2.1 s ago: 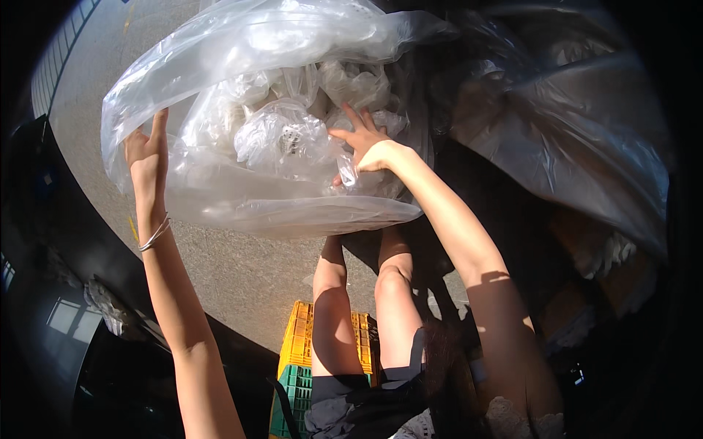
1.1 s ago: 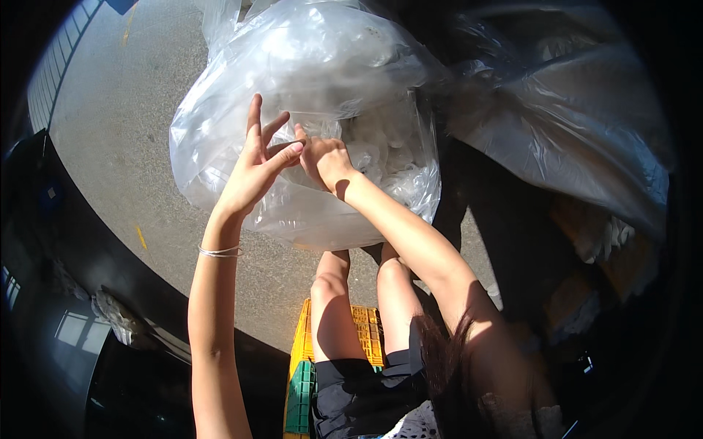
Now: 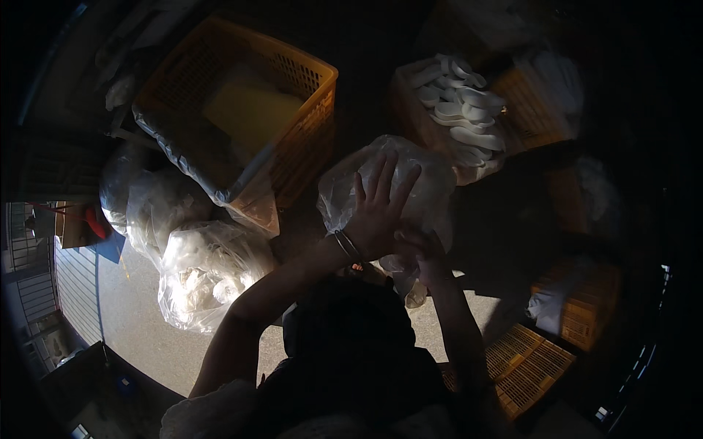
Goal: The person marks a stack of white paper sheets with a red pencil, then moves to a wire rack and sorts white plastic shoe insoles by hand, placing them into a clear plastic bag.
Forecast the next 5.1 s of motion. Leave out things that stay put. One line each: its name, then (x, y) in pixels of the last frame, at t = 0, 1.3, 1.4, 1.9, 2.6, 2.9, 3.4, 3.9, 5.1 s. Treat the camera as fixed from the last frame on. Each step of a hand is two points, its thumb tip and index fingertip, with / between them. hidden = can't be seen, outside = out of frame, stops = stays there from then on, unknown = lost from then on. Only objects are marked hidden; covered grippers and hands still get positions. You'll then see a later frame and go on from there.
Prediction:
clear plastic bag: (387, 198) outside outside outside outside outside outside outside outside
left hand: (413, 244)/(412, 167) (288, 15)/(293, 17) outside outside outside outside outside outside outside
right hand: (410, 229)/(400, 221) outside outside outside outside outside outside outside outside

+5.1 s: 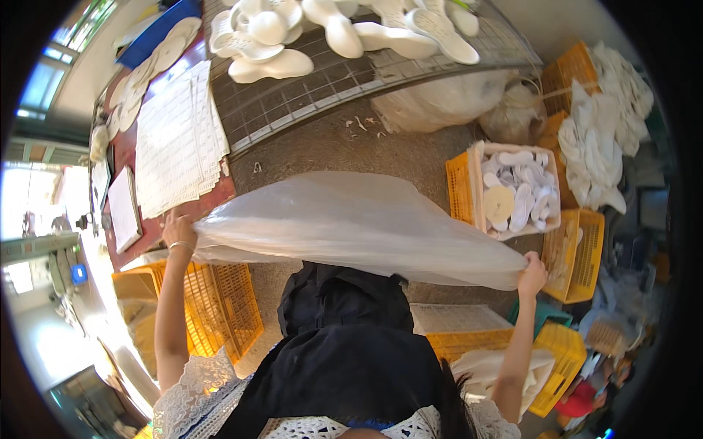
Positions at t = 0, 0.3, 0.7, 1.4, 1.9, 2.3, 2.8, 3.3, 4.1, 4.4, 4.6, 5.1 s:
clear plastic bag: (351, 228) (320, 167) (102, 128) (174, 110) (184, 93) stops
stack of white insoles: hidden hidden hidden (327, 17) (319, 11) (290, 87) (345, 67) (343, 44) (351, 35) (345, 19) (357, 42) (339, 27)
left hand: (195, 224)/(201, 214) (199, 166)/(218, 155) (83, 248)/(78, 245) (198, 195)/(160, 188) (167, 96)/(179, 92) (283, 83)/(293, 87) (302, 58)/(325, 74) (327, 55)/(305, 54) (335, 37)/(320, 42) (303, 31)/(315, 44) (308, 63)/(329, 74) (189, 108)/(166, 95)
right hand: (517, 257)/(519, 252) (377, 89)/(372, 88) outside (219, 101)/(207, 96) (321, 37)/(337, 24) (356, 39)/(362, 22) (391, 39)/(394, 12) (390, 57)/(373, 37) (370, 54)/(375, 60) (378, 43)/(374, 37) (395, 57)/(395, 59) (372, 59)/(389, 26)

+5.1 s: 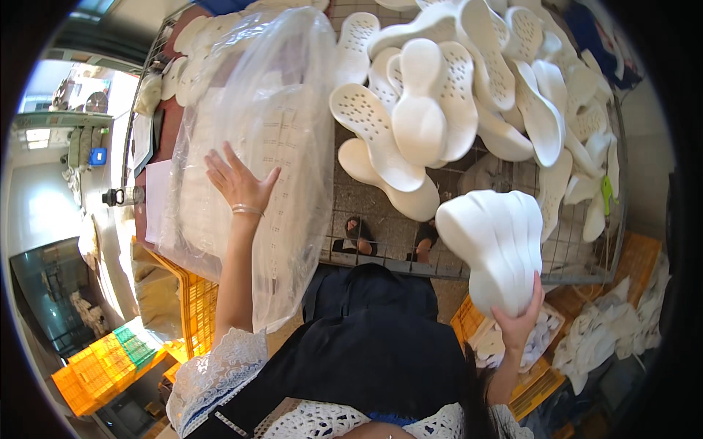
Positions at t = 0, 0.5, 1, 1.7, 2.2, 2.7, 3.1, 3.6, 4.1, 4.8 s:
clear plastic bag: (253, 165) (226, 159) (246, 137) (234, 169) stops
stack of white insoles: (494, 244) (240, 127) (251, 60) hidden hidden hidden (208, 94) stops
stack of white insoles: (377, 136) (377, 136) (377, 136) (309, 210) (319, 260) (313, 266) (253, 201) (264, 163) (278, 156) (282, 150)
left hand: (269, 168)/(241, 143) (160, 196)/(145, 174) (283, 191)/(272, 183) (306, 194)/(344, 208) (301, 239)/(315, 240) (287, 237)/(312, 237) (229, 185)/(234, 182) (255, 190)/(246, 181) (274, 184)/(273, 181) (254, 159)/(243, 146)
right hand: (485, 299)/(532, 262) (281, 148)/(273, 96) (272, 94)/(276, 67) (338, 192)/(345, 131) (412, 164)/(445, 138) (410, 142)/(436, 116) (343, 106)/(337, 99) (286, 164)/(297, 130) (272, 147)/(284, 102) (262, 182)/(263, 113)

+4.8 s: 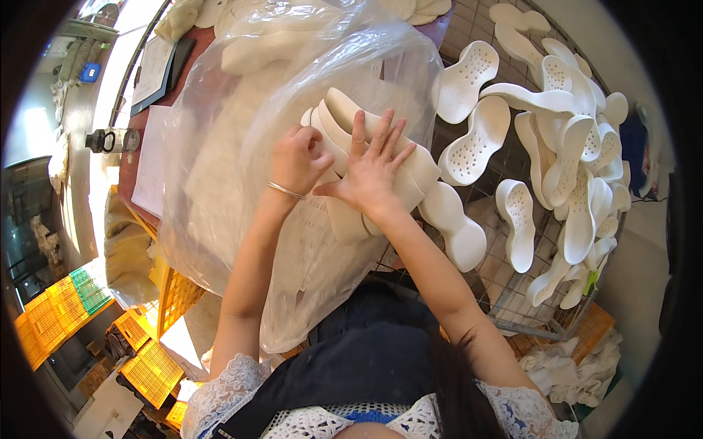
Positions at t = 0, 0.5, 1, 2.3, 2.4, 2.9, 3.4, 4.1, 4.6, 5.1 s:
clear plastic bag: (286, 170) (285, 150) (268, 156) stops
stack of white insoles: (368, 162) (325, 150) (287, 99) stops
stack of white insoles: hidden hidden hidden (567, 223) (563, 172) (562, 258) (558, 244) (580, 256) (509, 284) (382, 335)
white perforated insole: (516, 225) (516, 225) (516, 225) (543, 282) (530, 264) stops
white perforated insole: hidden hidden hidden (586, 220) (586, 219) (475, 250) (498, 222) stops
left hand: (326, 158)/(316, 136) (181, 156)/(169, 123) (105, 164)/(101, 153) (507, 207)/(500, 197) (546, 166)/(536, 158) (461, 223)/(464, 232) (445, 241)/(435, 226) (484, 213)/(487, 205) (400, 227)/(423, 236) (319, 271)/(330, 251)
right hand: (322, 186)/(365, 112) (281, 162)/(289, 91) (362, 180)/(366, 139) (561, 286)/(564, 271) (569, 257)/(580, 251) (544, 219)/(562, 207) (554, 268)/(565, 252) (591, 236)/(587, 217) (517, 264)/(544, 215) (516, 252)/(528, 241)

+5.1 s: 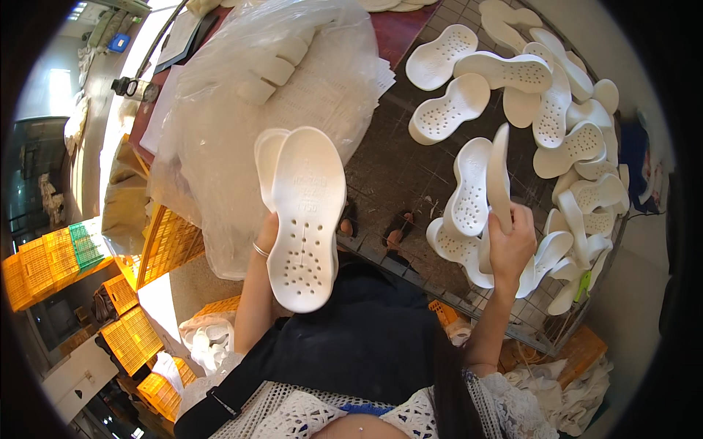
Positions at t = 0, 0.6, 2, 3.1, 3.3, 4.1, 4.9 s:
clear plastic bag: (253, 121) (253, 121) (259, 124) (311, 122) (311, 122) (311, 122) (232, 139)
stack of white insoles: (303, 217) (269, 148) (194, 115) (310, 108) (310, 108) (310, 108) hidden
white perforated insole: (456, 250) (456, 250) (456, 250) (456, 250) (456, 250) (431, 191) (219, 222)
white perforated insole: (509, 239) (509, 239) (509, 239) (538, 247) (561, 261) (466, 217) (244, 179)
white perforated insole: (472, 187) (472, 187) (472, 187) (481, 214) (447, 276) (447, 202) (236, 199)
left hand: (281, 202)/(300, 195) (253, 190)/(266, 180) (217, 251)/(220, 231) (471, 220)/(470, 216) (449, 268)/(450, 256) (414, 225)/(410, 188) (173, 232)/(161, 220)
right hand: (487, 210)/(500, 200) (337, 165)/(330, 143) (240, 168)/(242, 143) (522, 266)/(554, 249) (536, 290)/(574, 272) (461, 222)/(481, 207) (202, 202)/(207, 167)

